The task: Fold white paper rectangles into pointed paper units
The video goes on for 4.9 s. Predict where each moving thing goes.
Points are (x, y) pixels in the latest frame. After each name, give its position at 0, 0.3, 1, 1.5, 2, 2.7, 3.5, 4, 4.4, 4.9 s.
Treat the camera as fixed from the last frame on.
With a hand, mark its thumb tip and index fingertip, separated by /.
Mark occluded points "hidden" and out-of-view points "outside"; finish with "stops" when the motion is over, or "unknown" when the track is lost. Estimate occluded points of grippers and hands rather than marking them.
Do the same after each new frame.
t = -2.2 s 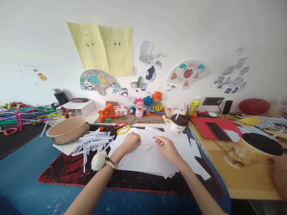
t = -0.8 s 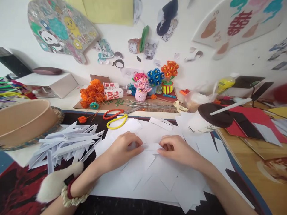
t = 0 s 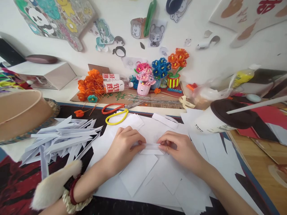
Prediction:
left hand: (144, 145)/(144, 146) (142, 143)/(147, 142) (145, 148)/(151, 149) (146, 150)/(149, 150) (148, 150)/(152, 146) (139, 150)/(148, 145) (145, 146)/(147, 146) (144, 148)/(145, 150) (143, 156)/(140, 160) (144, 151)/(142, 153)
right hand: (160, 145)/(159, 147) (162, 144)/(157, 146) (166, 147)/(154, 150) (160, 149)/(156, 152) (160, 149)/(159, 155) (177, 148)/(156, 147) (158, 152)/(156, 147) (163, 149)/(160, 153) (166, 156)/(162, 163) (159, 149)/(157, 154)

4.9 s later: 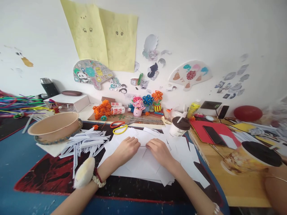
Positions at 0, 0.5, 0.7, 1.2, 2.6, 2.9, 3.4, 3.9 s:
white paper rectangle: (143, 145) (143, 135) (141, 135) (128, 129) (133, 135) (134, 138) (145, 125) (145, 129)
left hand: (139, 146)/(138, 149) (138, 134)/(138, 138) (136, 134)/(137, 138) (124, 129)/(125, 132) (128, 136)/(127, 140) (132, 141)/(133, 142) (142, 131)/(143, 132) (140, 133)/(143, 133)
right hand: (148, 145)/(147, 150) (150, 135)/(147, 140) (148, 136)/(146, 139) (148, 137)/(147, 140) (147, 139)/(146, 143) (142, 141)/(143, 133) (143, 130)/(141, 124) (143, 132)/(144, 126)

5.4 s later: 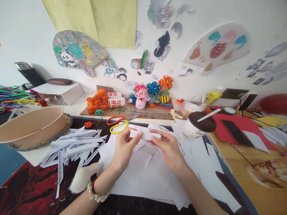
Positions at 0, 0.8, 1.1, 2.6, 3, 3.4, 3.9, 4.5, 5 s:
white paper rectangle: (146, 135) (144, 134) (143, 135) (150, 136) (150, 136) (151, 136) (150, 137) (150, 138) (149, 142)
left hand: (144, 132)/(139, 136) (141, 131)/(137, 137) (140, 131)/(135, 140) (144, 135)/(142, 137) (144, 135)/(145, 134) (143, 136)/(146, 137) (145, 136)/(142, 137) (142, 136)/(139, 139) (146, 141)/(145, 144)
right hand: (151, 137)/(150, 131) (155, 134)/(153, 134) (155, 134)/(153, 134) (160, 134)/(158, 135) (160, 135)/(157, 134) (161, 136)/(159, 135) (160, 136)/(158, 135) (159, 136)/(157, 136) (155, 139)/(152, 140)

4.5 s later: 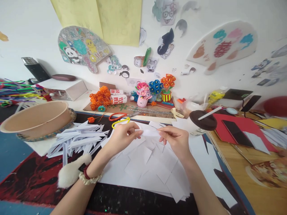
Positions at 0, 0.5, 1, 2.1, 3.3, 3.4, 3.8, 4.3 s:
white paper rectangle: (150, 133) (150, 137) (149, 139) (151, 137) (151, 137) (150, 137) (149, 138) (148, 139)
left hand: (143, 132)/(139, 134) (147, 136)/(145, 139) (149, 138)/(145, 142) (148, 137)/(149, 141) (149, 138)/(147, 143) (149, 138)/(147, 142) (150, 139)/(148, 144) (152, 144)/(146, 148)
right hand: (160, 132)/(157, 131) (156, 135)/(153, 135) (154, 136)/(151, 137) (147, 140)/(149, 142) (154, 132)/(156, 143) (154, 133)/(155, 143) (152, 135)/(156, 145) (151, 137)/(155, 148)

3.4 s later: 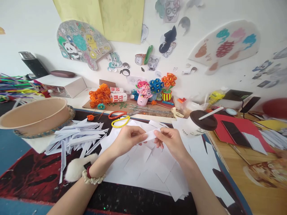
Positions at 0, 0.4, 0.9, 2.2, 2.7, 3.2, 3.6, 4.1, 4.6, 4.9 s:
white paper rectangle: (150, 136) (149, 137) (148, 138) (149, 135) (150, 130) (153, 133) (154, 133) (153, 133) (153, 132) (153, 141)
left hand: (149, 136)/(147, 141) (150, 138)/(148, 143) (151, 143)/(146, 147) (147, 143)/(141, 145) (152, 137)/(148, 143) (156, 141)/(149, 146) (157, 142)/(149, 147) (156, 142)/(152, 147) (156, 140)/(151, 145) (152, 132)/(151, 145)
right hand: (154, 132)/(155, 142) (152, 134)/(156, 144) (151, 136)/(155, 147) (157, 129)/(159, 140) (150, 134)/(150, 139) (157, 129)/(158, 136) (176, 120)/(174, 121) (156, 130)/(157, 140) (159, 129)/(158, 138) (154, 134)/(158, 144)

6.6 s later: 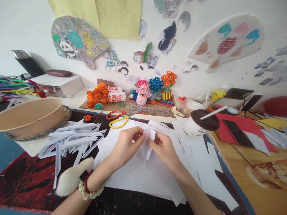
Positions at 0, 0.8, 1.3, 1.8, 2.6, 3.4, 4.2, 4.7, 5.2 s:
white paper rectangle: (148, 145) (148, 149) (148, 150) (152, 149) (150, 149) (152, 152) stops
left hand: (145, 135)/(144, 140) (143, 134)/(144, 135) (142, 136)/(149, 134) (148, 135)/(149, 133) (146, 133)/(146, 137) (146, 133)/(146, 139) (145, 134)/(143, 142) (143, 134)/(142, 143) (147, 136)/(146, 140)
right hand: (147, 138)/(144, 135) (150, 135)/(151, 143) (150, 134)/(152, 144) (151, 136)/(155, 145) (146, 142)/(150, 148) (147, 142)/(152, 151) (147, 142)/(156, 150) (147, 141)/(163, 148) (148, 141)/(166, 147)

